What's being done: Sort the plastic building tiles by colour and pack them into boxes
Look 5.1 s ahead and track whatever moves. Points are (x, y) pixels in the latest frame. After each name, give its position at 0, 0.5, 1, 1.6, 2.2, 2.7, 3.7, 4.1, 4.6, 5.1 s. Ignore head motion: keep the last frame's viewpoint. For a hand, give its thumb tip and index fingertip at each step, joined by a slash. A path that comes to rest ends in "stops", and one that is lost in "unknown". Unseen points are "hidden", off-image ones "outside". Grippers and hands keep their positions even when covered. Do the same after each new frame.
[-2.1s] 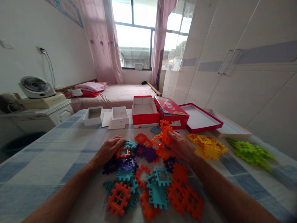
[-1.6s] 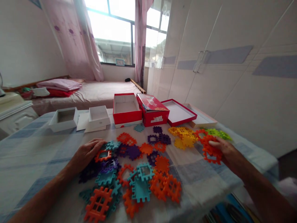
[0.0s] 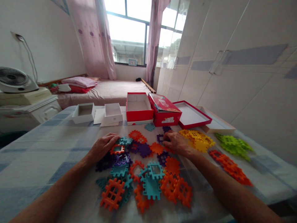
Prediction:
stack of orange tiles: (157, 148) (160, 148) (161, 148) (178, 153) (178, 168) (174, 197) (185, 191) (219, 166) (222, 173) (222, 173)
orange square frame tile: (184, 192) (184, 192) (184, 192) (184, 192) (184, 192) (184, 192) (184, 192) (184, 192) (186, 193) (193, 167)
right hand: (165, 142)/(165, 141) (167, 148)/(168, 142) (162, 145)/(160, 140) (174, 151)/(170, 145) (179, 166)/(179, 162) (174, 198)/(172, 187) (186, 193)/(185, 186) (219, 164)/(222, 158) (191, 211)/(186, 190) (188, 166)/(183, 162)

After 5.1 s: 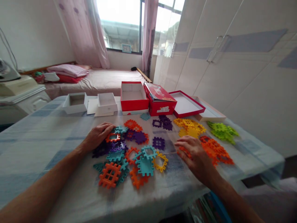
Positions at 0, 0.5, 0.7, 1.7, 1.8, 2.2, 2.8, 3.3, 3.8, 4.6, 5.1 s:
small bunch of orange tiles: hidden (146, 135) (145, 137) (139, 128) (139, 128) (141, 129) (143, 129) (148, 126) (153, 121) (130, 122) (200, 136)
purple frame tile: hidden hidden (127, 136) (127, 136) (127, 136) (133, 135) (137, 134) (140, 130) (151, 142) stops
right hand: (179, 149)/(175, 146) (144, 143)/(145, 135) (148, 137)/(146, 134) (139, 131)/(140, 129) (140, 132)/(140, 128) (142, 131)/(139, 130) (144, 129)/(139, 129) (146, 126)/(143, 124) (150, 117)/(146, 114) (127, 127)/(130, 120) (202, 132)/(198, 128)

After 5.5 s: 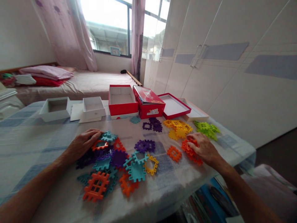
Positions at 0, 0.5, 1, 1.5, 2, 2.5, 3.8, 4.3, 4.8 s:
yellow frame tile: (151, 165) (151, 165) (152, 163) (175, 131) hidden hidden hidden hidden hidden
teal tile: (108, 137) (108, 137) (108, 137) (108, 137) (108, 137) (108, 137) (108, 137) (122, 132) (122, 131)
orange open frame tile: (100, 146) (100, 146) (100, 146) (100, 146) (100, 146) (100, 146) (100, 146) (106, 142) (106, 142)
left hand: (102, 134)/(105, 135) (101, 134)/(105, 135) (101, 134)/(106, 136) (102, 134)/(105, 135) (103, 131)/(109, 133) (103, 132)/(109, 135) (102, 130)/(108, 134) (104, 133)/(109, 133) (111, 146)/(115, 138)
right hand: (189, 141)/(187, 138) (175, 152)/(170, 150) (154, 166)/(145, 156) (177, 129)/(173, 127) (131, 152)/(123, 144) (142, 146)/(146, 139) (131, 125)/(129, 121) (124, 132)/(119, 129) (122, 150)/(124, 139)

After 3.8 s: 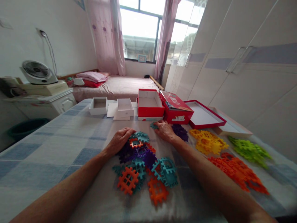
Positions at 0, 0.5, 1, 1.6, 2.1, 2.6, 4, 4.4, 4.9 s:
teal tile: (141, 136) (148, 135) (152, 136) stops
orange open frame tile: (136, 144) (136, 141) (136, 141) (136, 135) (137, 132) (149, 133) hidden hidden hidden
orange tile: (150, 148) hidden hidden (147, 141) (148, 137) (156, 134) hidden hidden hidden
bunch of teal tiles: (165, 171) (165, 171) (165, 171) (165, 171) (165, 171) (165, 171) (165, 171) (168, 169) (171, 170)
left hand: (134, 130)/(137, 134) (135, 132)/(138, 133) (140, 145)/(142, 138) (138, 137)/(138, 138) (138, 134)/(137, 133) (136, 134)/(138, 131) (128, 127)/(132, 132) (129, 129)/(133, 133) (130, 129)/(133, 134)
right hand: (156, 129)/(154, 125) (150, 134)/(146, 131) (148, 151)/(150, 142) (150, 141)/(151, 137) (150, 139)/(148, 133) (149, 135)/(147, 133) (188, 172)/(181, 164) (166, 166)/(162, 163) (154, 157)/(155, 137)

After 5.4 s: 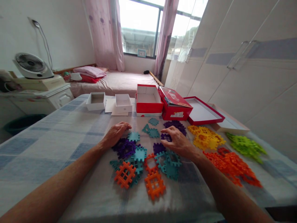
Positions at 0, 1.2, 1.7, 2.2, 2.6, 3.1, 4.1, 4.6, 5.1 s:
solid purple tile: (159, 149) (159, 149) (171, 127) hidden hidden hidden hidden hidden hidden
bunch of teal tiles: (168, 164) (168, 164) (168, 164) (167, 170) (163, 141) (151, 128) stops
solid teal tile: (140, 153) (140, 153) (140, 153) (140, 153) (140, 153) (140, 153) (140, 154) (151, 123) hidden
left hand: (127, 124)/(131, 130) (128, 125)/(131, 130) (130, 127)/(133, 131) (133, 130)/(135, 134) (133, 130)/(135, 134) (133, 128)/(137, 132) (133, 128)/(138, 132) (131, 126)/(136, 126) (127, 122)/(133, 121)
right hand: (162, 140)/(160, 132) (158, 153)/(159, 143) (170, 124)/(175, 116) (172, 176)/(162, 163) (165, 147)/(161, 136) (143, 147)/(137, 136) (140, 171)/(141, 153) (155, 122)/(154, 117) (122, 155)/(129, 142)

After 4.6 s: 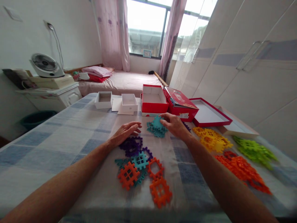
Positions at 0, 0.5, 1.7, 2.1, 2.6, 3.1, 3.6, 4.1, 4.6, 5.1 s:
bunch of purple tiles: (132, 146) (129, 145) (178, 122) (182, 129) stops
purple frame tile: (147, 154) (147, 154) (147, 154) (147, 154) (148, 152) (174, 130) (175, 128) hidden hidden hidden
bunch of teal lattice tiles: (138, 163) (138, 163) (138, 163) (138, 163) (138, 163) (138, 163) (138, 163) (136, 164) (135, 162) (137, 150)
left hand: (139, 125)/(143, 125) (135, 120)/(140, 120) (129, 117)/(136, 118) (132, 118)/(138, 119) (132, 120)/(138, 121) stops
right hand: (162, 122)/(160, 117) (129, 152)/(136, 140) (178, 122)/(177, 118) (168, 137)/(164, 128) (153, 150)/(149, 147) (177, 130)/(175, 129) (173, 134)/(172, 128) (140, 176)/(133, 157) (142, 173)/(133, 156) (143, 160)/(140, 148)

